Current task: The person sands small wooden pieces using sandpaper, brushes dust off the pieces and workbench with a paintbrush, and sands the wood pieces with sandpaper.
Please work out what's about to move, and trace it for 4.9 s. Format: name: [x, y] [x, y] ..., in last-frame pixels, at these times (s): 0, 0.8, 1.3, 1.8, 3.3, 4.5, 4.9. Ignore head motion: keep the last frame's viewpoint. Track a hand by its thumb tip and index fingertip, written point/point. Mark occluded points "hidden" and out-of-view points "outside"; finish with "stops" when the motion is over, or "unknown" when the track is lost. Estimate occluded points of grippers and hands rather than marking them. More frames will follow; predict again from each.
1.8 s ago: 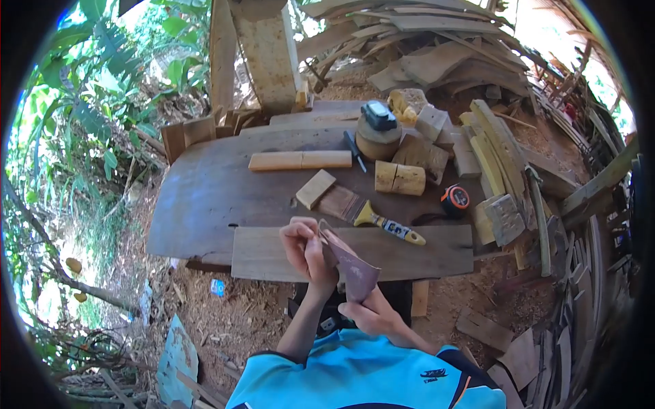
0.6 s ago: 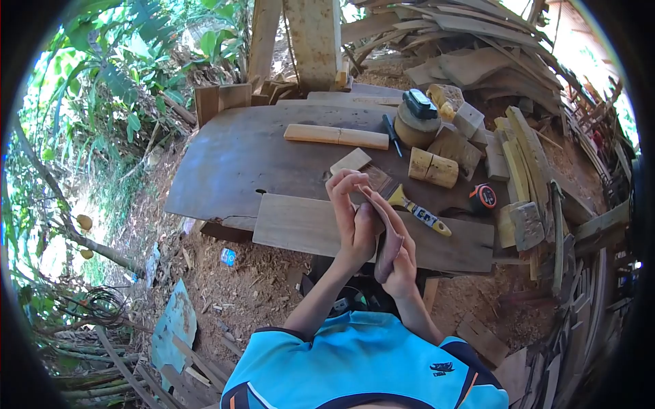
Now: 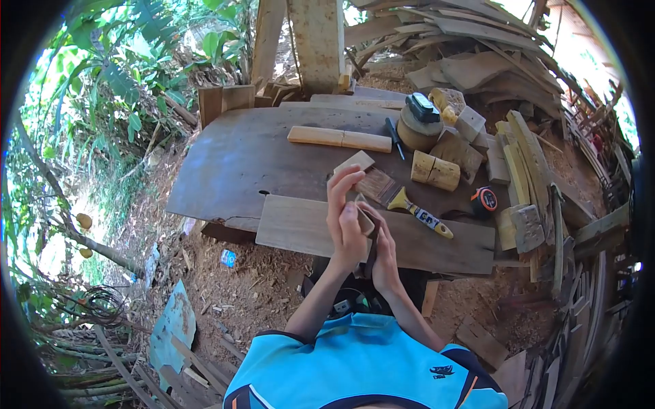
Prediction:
reddish-brown sandpaper sheet: [368, 237] [378, 235] [383, 234] [370, 241] [379, 236] [375, 238] [398, 243]
small wooden block: [363, 222] [373, 225] [373, 225] [368, 223] [369, 222] hidden [390, 238]
left hand: [353, 205]/[362, 174] [362, 208]/[375, 175] [363, 209]/[368, 171] [358, 205]/[362, 168] [356, 205]/[360, 169] [373, 230]/[367, 169] [390, 229]/[384, 167]
right hand: [381, 231]/[364, 205] [387, 222]/[361, 203] [394, 226]/[366, 199] [383, 223]/[360, 205] [390, 232]/[363, 206] [386, 250]/[369, 207] [404, 248]/[386, 210]

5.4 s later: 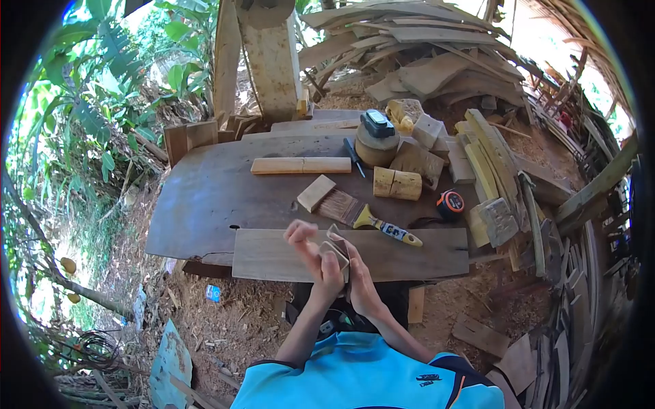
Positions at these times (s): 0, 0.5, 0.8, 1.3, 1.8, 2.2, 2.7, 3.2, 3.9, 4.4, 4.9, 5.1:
reddish-brown sandpaper sheet: [342, 256] [349, 249] [350, 243] [341, 211] [343, 240] [348, 250] [335, 242] [322, 233] [328, 208] [324, 214] [334, 236] [336, 202]
small wooden block: [335, 255] [340, 253] [347, 263] [338, 236] [333, 239] [341, 245] [325, 237] [310, 232] [324, 228] stops
left hand: [329, 252]/[310, 224] [344, 257]/[336, 239] [350, 265]/[346, 250] [339, 237]/[334, 233] [325, 230]/[319, 227] [340, 239]/[335, 235] [317, 229]/[313, 226] [298, 224]/[297, 225] [323, 224]/[322, 225] [314, 218]/[313, 221] [317, 213]/[317, 215] [334, 219]/[331, 219]
right hand: [352, 259]/[334, 238] [355, 270]/[349, 231] [360, 253]/[346, 222] [351, 224]/[343, 193] [348, 230]/[339, 209] [355, 239]/[344, 216] [342, 237]/[336, 220] [325, 231]/[320, 208] [337, 214]/[329, 187] [337, 210]/[326, 188] [340, 232]/[336, 209] [344, 216]/[337, 186]

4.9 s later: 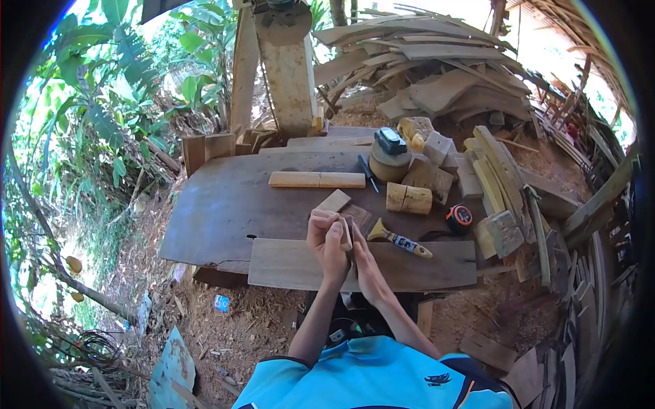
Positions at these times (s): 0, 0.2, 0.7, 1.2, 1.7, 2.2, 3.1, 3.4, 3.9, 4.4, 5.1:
reddish-brown sandpaper sheet: [350, 245] [354, 213] [339, 216] [346, 242] [345, 256] [356, 213] [342, 231] [349, 224] [357, 212] [357, 224] [354, 241]
small wooden block: [344, 235] [343, 236] [341, 237] [339, 239] [338, 235] hidden hidden [354, 253] [361, 252] [364, 254] [343, 248]
left hand: [336, 223]/[336, 225] [352, 229]/[349, 229] [335, 235]/[335, 235] [330, 230]/[330, 230] [331, 225]/[331, 224] [349, 229]/[352, 232] [342, 227]/[354, 230] [347, 236]/[357, 232] [347, 229]/[361, 237] [353, 229]/[360, 235] [326, 237]/[338, 238]
right hand: [357, 241]/[352, 221] [362, 226]/[355, 198] [345, 232]/[339, 205] [352, 241]/[347, 219] [345, 264]/[350, 234] [359, 233]/[358, 199] [357, 260]/[337, 228] [361, 252]/[344, 221] [359, 251]/[338, 227] [363, 238]/[342, 217] [352, 258]/[353, 225]

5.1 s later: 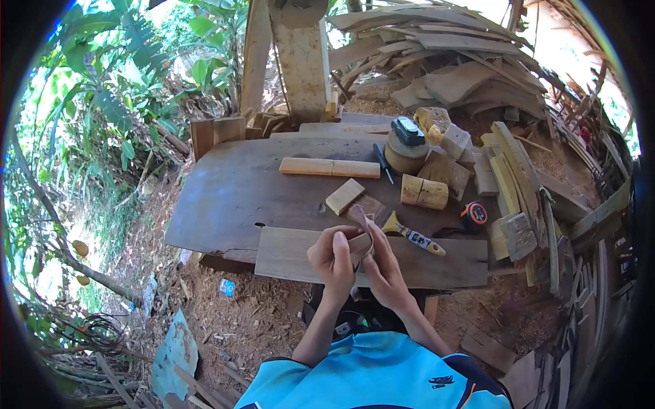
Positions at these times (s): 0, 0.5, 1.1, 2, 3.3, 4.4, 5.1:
reddish-brown sandpaper sheet: [368, 237] [357, 243] [346, 234] [357, 256] [375, 246] [397, 248] [369, 258]
small wooden block: [357, 244] [344, 247] [334, 244] [353, 255] [378, 249] hidden [357, 246]
left hand: [340, 232]/[352, 233] [320, 229]/[331, 245] [311, 225]/[324, 236] [344, 244]/[339, 206] [366, 234]/[348, 189] [388, 248]/[379, 201] [341, 254]/[335, 228]
right hand: [366, 255]/[368, 220] [364, 246]/[351, 224] [353, 246]/[346, 221] [369, 265]/[354, 237] [385, 252]/[371, 228] [397, 283]/[394, 242] [376, 266]/[368, 242]

